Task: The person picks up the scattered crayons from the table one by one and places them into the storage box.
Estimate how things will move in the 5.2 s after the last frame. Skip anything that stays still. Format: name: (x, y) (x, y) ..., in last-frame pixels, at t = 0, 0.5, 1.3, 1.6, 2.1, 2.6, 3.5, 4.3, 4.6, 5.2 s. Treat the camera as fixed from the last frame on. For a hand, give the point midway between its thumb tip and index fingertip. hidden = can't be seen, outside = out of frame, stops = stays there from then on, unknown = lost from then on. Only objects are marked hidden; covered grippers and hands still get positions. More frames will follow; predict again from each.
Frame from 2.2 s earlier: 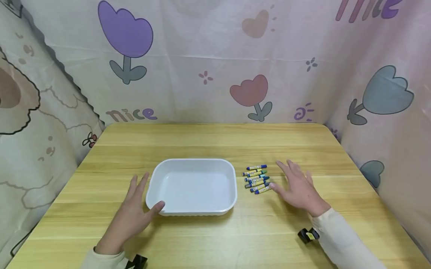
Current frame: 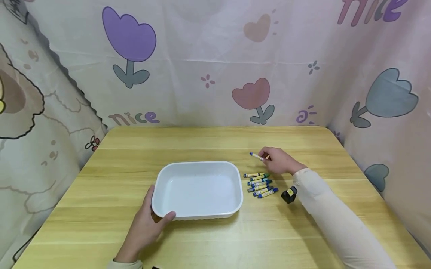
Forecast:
blue crayon: (259, 158) (254, 154) (237, 155) (230, 157) (221, 161) (212, 166) (205, 193) stops
right hand: (258, 160) (249, 154) (234, 157) (227, 159) (219, 163) (209, 170) (199, 174) (215, 165) (222, 161) (241, 163)

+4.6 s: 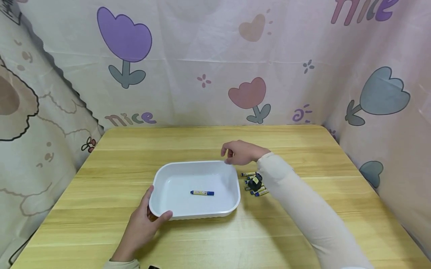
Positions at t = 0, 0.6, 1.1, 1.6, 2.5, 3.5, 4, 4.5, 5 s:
yellow crayon: (250, 174) (250, 174) (250, 174) (250, 174) (251, 174) (250, 171) (245, 162) (243, 163) (236, 166)
right hand: (219, 160) (238, 162) (245, 170) (244, 175) (245, 173) (245, 172) (236, 160) (231, 159) (226, 160)

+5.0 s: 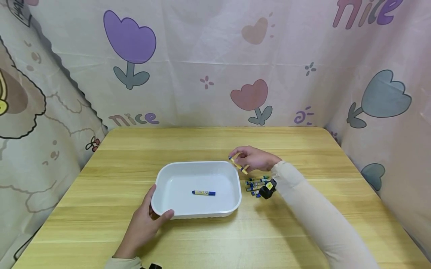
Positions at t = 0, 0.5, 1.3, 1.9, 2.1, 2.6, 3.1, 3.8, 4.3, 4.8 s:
yellow crayon: (238, 166) (230, 166) (208, 166) (204, 175) (204, 183) stops
right hand: (227, 161) (220, 161) (197, 160) (192, 171) (192, 179) (193, 181) (193, 174) (231, 150) (262, 173) (268, 186)

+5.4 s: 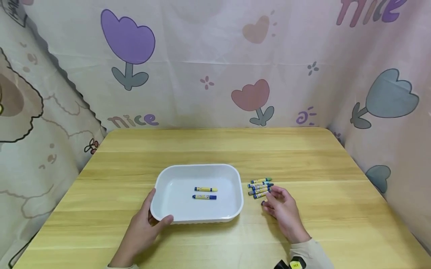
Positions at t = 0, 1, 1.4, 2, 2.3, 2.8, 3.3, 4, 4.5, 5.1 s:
blue crayon: (270, 200) (276, 206) (276, 202) (273, 192) (271, 189) (267, 184) (252, 175) (230, 174) (219, 174) (210, 175)
right hand: (266, 193) (267, 202) (271, 195) (273, 188) (269, 186) (264, 181) (249, 170) (224, 169) (210, 169) (200, 172)

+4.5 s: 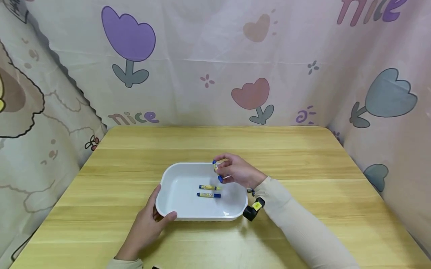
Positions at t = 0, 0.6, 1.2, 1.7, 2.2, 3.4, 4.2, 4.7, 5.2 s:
blue crayon: (218, 171) (209, 173) (187, 187) stops
green crayon: hidden hidden hidden hidden hidden (260, 178) (261, 176) (262, 170) (264, 169)
right hand: (210, 167) (199, 170) (200, 167) (210, 161) (235, 158) (265, 174) (265, 173) (264, 166) (262, 161)

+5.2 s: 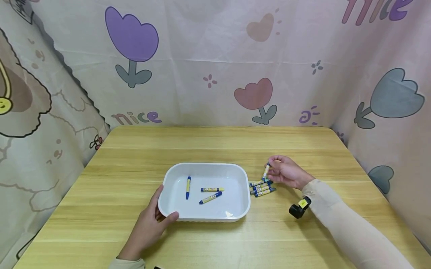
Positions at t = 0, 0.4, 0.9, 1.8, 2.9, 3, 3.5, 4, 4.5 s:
green crayon: (266, 170) (262, 169) (254, 167) (233, 166) (211, 173) (203, 181) stops
right hand: (265, 162) (261, 159) (252, 156) (230, 157) (207, 162) (208, 162) (218, 157) (237, 154) (252, 160)

